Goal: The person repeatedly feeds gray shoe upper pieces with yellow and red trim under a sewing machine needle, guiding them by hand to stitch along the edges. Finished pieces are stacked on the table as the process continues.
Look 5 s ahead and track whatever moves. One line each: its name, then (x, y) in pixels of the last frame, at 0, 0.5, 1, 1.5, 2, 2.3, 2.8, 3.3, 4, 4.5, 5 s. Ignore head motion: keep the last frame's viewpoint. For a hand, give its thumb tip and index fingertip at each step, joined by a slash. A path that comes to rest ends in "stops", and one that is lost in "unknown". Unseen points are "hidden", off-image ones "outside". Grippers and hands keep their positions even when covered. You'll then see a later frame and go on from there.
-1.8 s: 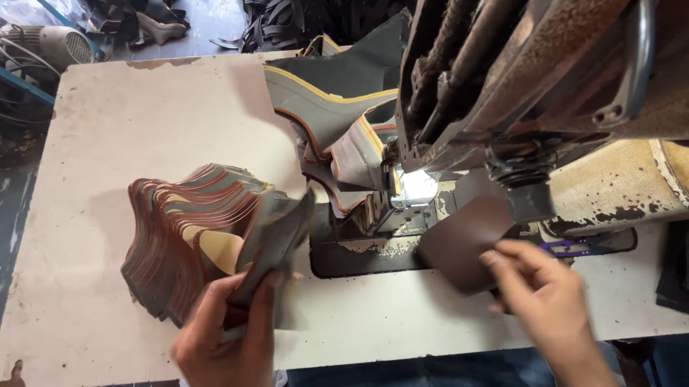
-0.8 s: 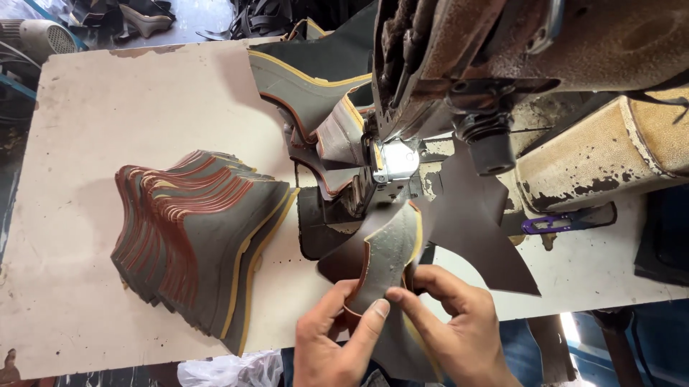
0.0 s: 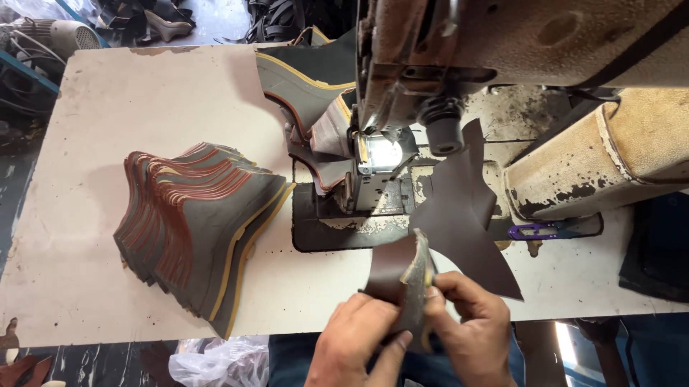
gray shoe upper with yellow and red trim: (412, 306) (412, 321) (427, 345) (391, 314) (373, 288) (366, 291) (383, 298) (365, 290) (356, 270) (344, 221) (335, 206)
dark brown leather piece: (390, 269) (392, 262) (409, 262) (426, 290) (374, 357) (385, 367) (396, 376) (351, 360) (359, 289) (364, 239) (352, 232)
left hand: (400, 338)/(394, 318) (397, 333)/(398, 304) (415, 325)/(423, 303) (387, 283)/(387, 267) (365, 312)/(367, 281) (350, 328)/(363, 296) (353, 349)/(359, 360) (329, 316)/(346, 270) (346, 227)/(363, 203) (343, 198)/(343, 173) (333, 174)/(339, 152)
right hand: (426, 295)/(421, 287) (443, 277)/(428, 264) (447, 286)/(443, 280) (409, 332)/(404, 326) (406, 316)/(400, 308) (405, 312)/(398, 304) (423, 297)/(412, 293) (400, 311)/(391, 296) (394, 300)/(387, 284) (376, 191)/(367, 190) (372, 160)/(377, 189)

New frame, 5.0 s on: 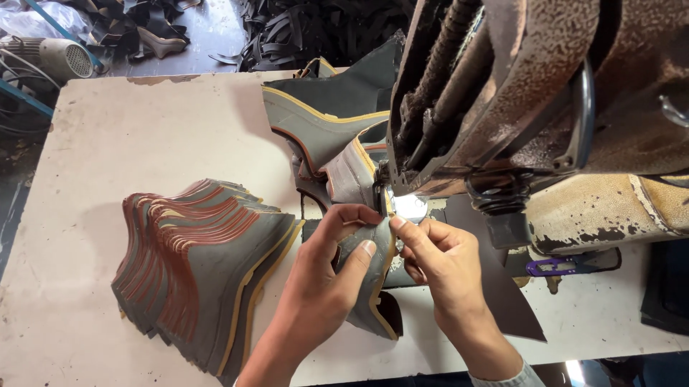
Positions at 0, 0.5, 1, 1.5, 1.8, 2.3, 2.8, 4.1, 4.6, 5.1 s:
gray shoe upper with yellow and red trim: (368, 279) (369, 279) (374, 283) (370, 276) (368, 243) (360, 204) (361, 177) (351, 140) stops
gray shoe upper with yellow and red trim: (217, 271) (217, 271) (217, 271) (217, 271) (217, 271) (217, 271) (217, 271) (231, 282) (339, 319) (365, 343)
dark brown leather piece: (390, 312) (406, 306) hidden hidden hidden hidden hidden hidden hidden hidden
dark brown leather piece: (487, 263) (487, 263) (487, 263) (487, 263) (487, 263) (487, 263) (487, 263) (469, 253) (437, 286) hidden
left hand: (368, 248)/(373, 222) (369, 238)/(371, 216) (377, 233)/(368, 210) (384, 251)/(366, 207) (385, 261)/(372, 203) (384, 246)/(303, 179) (379, 266)/(367, 227) (231, 266)/(211, 257) (310, 305)/(321, 299) (330, 296)/(359, 274)
right hand: (404, 223)/(410, 253) (404, 217)/(402, 270) (400, 302)/(392, 295) (406, 303)/(403, 299) (416, 290)/(414, 280) (418, 275)/(409, 269) (402, 287)/(388, 286) (476, 262)/(494, 241) (458, 287)/(455, 280) (399, 353)/(391, 347)

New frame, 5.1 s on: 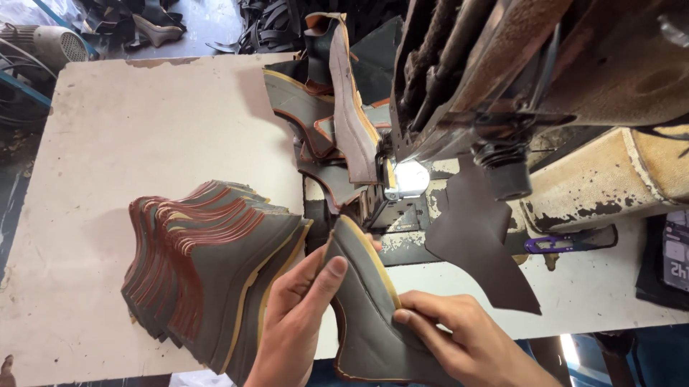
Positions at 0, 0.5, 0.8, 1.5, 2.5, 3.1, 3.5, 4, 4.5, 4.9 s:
gray shoe upper with yellow and red trim: (366, 317) (379, 280) (373, 265) (372, 177) (361, 126) (373, 142) stops
gray shoe upper with yellow and red trim: (221, 279) (221, 279) (221, 279) (221, 279) (221, 279) (247, 259) (245, 275) (374, 265) (386, 279) (374, 271)
dark brown leather piece: (474, 231) (474, 231) (474, 231) (474, 231) (474, 231) (487, 220) (457, 243) hidden hidden hidden
left hand: (333, 260)/(362, 241) (376, 221)/(381, 201) (371, 200)/(372, 184) (372, 179)/(368, 155) (374, 164)/(366, 150) (250, 252)/(230, 234) (236, 280)/(235, 273) (350, 267)/(352, 252) (375, 245)/(387, 201) (373, 224)/(378, 198)
right hand: (400, 320)/(393, 315) (396, 310)/(390, 308) (397, 293)/(394, 293) (419, 236)/(415, 231) (459, 219)/(453, 213) (508, 232)/(511, 223) (466, 270)/(464, 262) (402, 295)/(393, 283) (412, 315)/(403, 291) (394, 309)/(386, 300)

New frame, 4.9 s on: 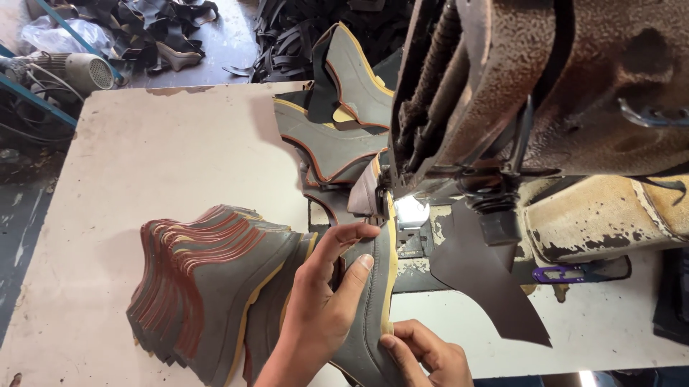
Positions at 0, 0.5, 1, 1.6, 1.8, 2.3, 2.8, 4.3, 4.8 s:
gray shoe upper with yellow and red trim: (366, 306) (357, 289) (354, 217) (349, 180) (351, 167) (322, 151) (342, 148) (327, 171) (327, 171)
gray shoe upper with yellow and red trim: hidden hidden hidden hidden hidden hidden hidden (348, 323) (369, 334)
left hand: (365, 259)/(370, 234) (365, 256)/(361, 208) (359, 231)/(338, 186) (371, 260)/(362, 222) (368, 236)/(363, 212) (361, 193)/(352, 180) (366, 188)/(367, 172) (334, 301)/(355, 278) (372, 284)/(387, 256)
right hand: (390, 341)/(382, 331) (395, 310)/(388, 308) (414, 278)/(407, 264) (391, 266)/(383, 268) (388, 250)/(380, 251) (439, 255)/(428, 245) (485, 269)/(504, 264) (388, 348)/(387, 351) (399, 363)/(385, 343)

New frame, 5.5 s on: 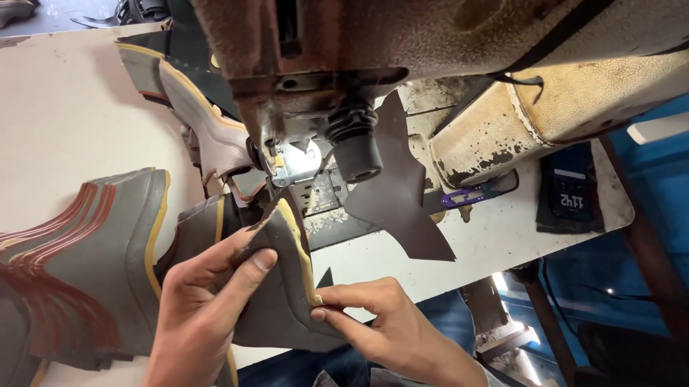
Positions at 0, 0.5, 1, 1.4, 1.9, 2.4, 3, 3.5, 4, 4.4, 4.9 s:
gray shoe upper with yellow and red trim: (274, 290) (239, 283) (217, 274) (197, 239) (174, 175) (179, 171) (188, 145) (190, 139) stops
gray shoe upper with yellow and red trim: hidden hidden hidden hidden hidden hidden (153, 291) (189, 297) (206, 306) (275, 311) (275, 322)
dark brown leather piece: (393, 193) (393, 193) (393, 193) (393, 193) (393, 193) (393, 193) (384, 196) (378, 223) (358, 240) (316, 255) hidden
left hand: (266, 256)/(282, 237) (251, 217)/(244, 184) (241, 201)/(235, 172) (256, 240)/(232, 171) (246, 209)/(172, 150) (251, 213)/(242, 187) (219, 194)/(200, 172) (195, 275)/(165, 259) (197, 293)/(166, 285) (258, 293)/(249, 284) (223, 232)/(234, 191)
right hand: (325, 314)/(312, 299) (295, 296)/(292, 292) (297, 289)/(295, 291) (304, 246)/(300, 246) (319, 229)/(317, 226) (286, 227)/(279, 232) (401, 205)/(425, 191) (413, 226)/(413, 213) (390, 251)/(389, 237) (323, 294)/(316, 290) (328, 320)/(322, 313)

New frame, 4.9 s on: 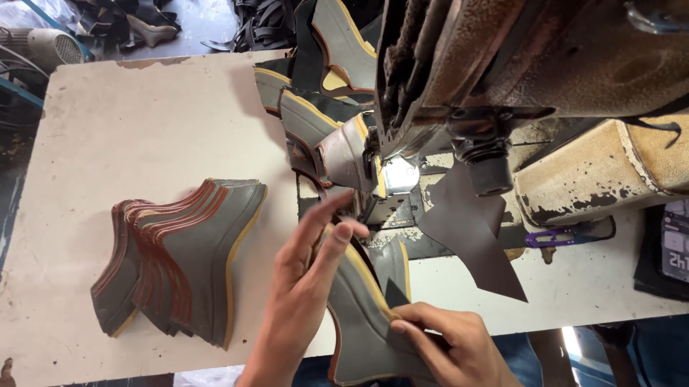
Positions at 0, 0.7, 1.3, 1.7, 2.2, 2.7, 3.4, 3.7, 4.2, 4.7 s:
gray shoe upper with yellow and red trim: (364, 317) (370, 284) (358, 274) (355, 219) (344, 174) (340, 151) (329, 108) stops
gray shoe upper with yellow and red trim: (392, 269) (392, 269) (392, 269) (392, 269) (392, 269) (392, 269) (392, 269) (393, 323) (380, 282) (373, 305)
dark brown leather piece: (465, 226) (465, 226) (465, 226) (465, 226) (465, 226) (465, 226) (461, 216) (458, 219) (422, 274) hidden
left hand: (335, 228)/(341, 195) (371, 240)/(378, 205) (360, 197)/(354, 180) (367, 223)/(355, 170) (360, 193)/(315, 139) (361, 212)/(352, 181) (347, 182)/(331, 177) (397, 309)/(360, 280) (380, 283)/(385, 270) (364, 253)/(377, 226)
right hand: (403, 328)/(397, 320) (397, 322)/(389, 301) (390, 297)/(388, 296) (400, 246)/(395, 245) (407, 232)/(400, 229) (384, 229)/(371, 230) (478, 224)/(493, 222) (473, 222)/(491, 216) (446, 284)/(433, 275) (405, 321)/(393, 307)

